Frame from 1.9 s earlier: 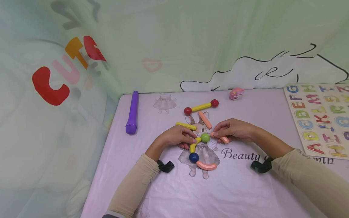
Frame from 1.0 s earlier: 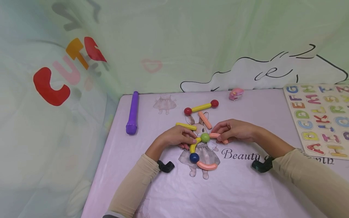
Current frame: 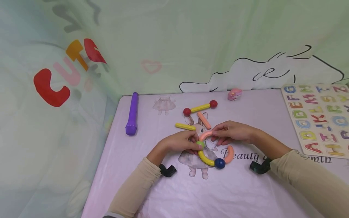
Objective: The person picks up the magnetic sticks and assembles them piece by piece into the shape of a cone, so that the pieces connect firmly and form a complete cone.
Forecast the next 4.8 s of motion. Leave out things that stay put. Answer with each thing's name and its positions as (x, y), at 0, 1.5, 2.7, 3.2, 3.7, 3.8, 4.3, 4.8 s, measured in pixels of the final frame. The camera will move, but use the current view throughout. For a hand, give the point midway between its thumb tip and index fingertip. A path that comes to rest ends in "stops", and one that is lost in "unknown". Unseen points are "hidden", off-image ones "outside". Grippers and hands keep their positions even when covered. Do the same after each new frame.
green magnetic ball: (201, 144) (198, 156) stops
curved yellow magnetic stick: (205, 159) (209, 168) stops
curved pink magnetic stick: (207, 134) (200, 141) stops
red magnetic ball: (213, 104) (213, 104) (214, 110) (217, 110) (217, 116) (217, 117) (218, 126) (217, 131)
right hand: (219, 135) (216, 109) (215, 113) (215, 111) (218, 116) (219, 118) (220, 126) (221, 132)

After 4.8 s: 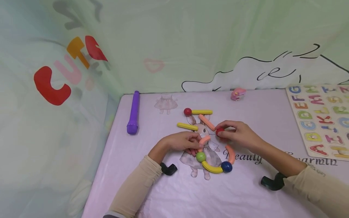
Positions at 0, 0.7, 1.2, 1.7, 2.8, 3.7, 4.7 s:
red magnetic ball: (220, 131) (218, 137) (217, 136) stops
right hand: (224, 132) (223, 135) (222, 134) (221, 133) (221, 132) (221, 133) (232, 140)

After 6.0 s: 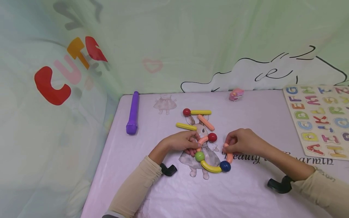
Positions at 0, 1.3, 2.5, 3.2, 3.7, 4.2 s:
blue magnetic ball: (225, 167) (226, 161) (226, 159) stops
curved pink magnetic stick: (230, 153) (226, 147) (226, 145) (224, 144) stops
right hand: (231, 149) (226, 143) (226, 139) stops

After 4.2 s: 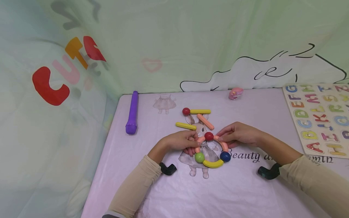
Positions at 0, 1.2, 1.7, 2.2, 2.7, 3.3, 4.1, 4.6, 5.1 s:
straight pink magnetic stick: (206, 122) (206, 122) (206, 122) (205, 121) (205, 121) (207, 121) (212, 118) (209, 120) (206, 121)
right hand: (225, 138) (223, 137) (221, 130) (217, 124) (216, 126) (218, 126) (221, 124) (218, 126) (214, 127)

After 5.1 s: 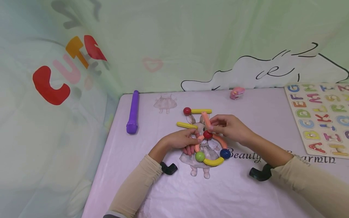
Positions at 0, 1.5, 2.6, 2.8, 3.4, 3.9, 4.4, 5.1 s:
green magnetic ball: hidden (200, 156) (200, 156) (200, 156) (199, 152) (199, 144) (200, 141) (200, 141)
curved yellow magnetic stick: hidden (214, 162) (213, 162) (214, 162) (211, 161) (208, 156) stops
curved pink magnetic stick: hidden (221, 141) (222, 141) (222, 141) (224, 143) (227, 143) (228, 145) (228, 145)
curved pink magnetic stick: hidden (198, 141) (199, 141) (199, 141) (201, 137) (205, 133) (209, 131) (209, 131)
red magnetic ball: hidden (208, 136) (207, 135) (207, 135) (211, 133) (217, 131) (221, 133) (221, 133)
straight pink magnetic stick: (207, 121) (204, 127) (210, 126) (210, 126) (216, 124) (223, 122) (228, 124) (228, 124)
right hand: (216, 127) (216, 129) (214, 131) (215, 132) (218, 134) (224, 133) stops

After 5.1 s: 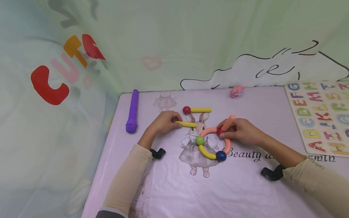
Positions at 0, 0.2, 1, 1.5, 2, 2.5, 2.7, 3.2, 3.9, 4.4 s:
green magnetic ball: (200, 140) (199, 141) (198, 140) (197, 139) (198, 139) (198, 140) (198, 140) (198, 140) (198, 140) (199, 131)
blue magnetic ball: (221, 156) (221, 156) (218, 158) (215, 158) (216, 158) (215, 158) (216, 158) (215, 158) (215, 158) (202, 154)
curved yellow magnetic stick: (207, 153) (206, 153) (204, 153) (202, 153) (201, 153) (201, 153) (201, 154) (202, 153) (201, 153) (194, 143)
curved pink magnetic stick: (228, 144) (228, 144) (227, 146) (225, 148) (225, 148) (225, 148) (225, 148) (225, 148) (225, 148) (215, 152)
red magnetic ball: (220, 132) (220, 132) (220, 133) (220, 134) (219, 135) (219, 135) (219, 135) (220, 135) (220, 135) (220, 140)
straight pink magnetic stick: (228, 123) (228, 123) (226, 124) (224, 125) (223, 125) (223, 124) (223, 125) (223, 124) (223, 124) (227, 131)
straight yellow magnetic stick: (186, 124) (184, 122) (177, 118) (186, 124) (193, 127) (196, 129) (197, 129) (198, 129) (198, 130) (201, 123)
left hand: (189, 123) (186, 123) (187, 122) (197, 129) (204, 131) (206, 133) (206, 134) (208, 135) (206, 139) (207, 130)
right hand: (226, 132) (226, 133) (226, 135) (225, 135) (225, 135) (225, 135) (225, 135) (225, 135) (225, 135) (225, 140)

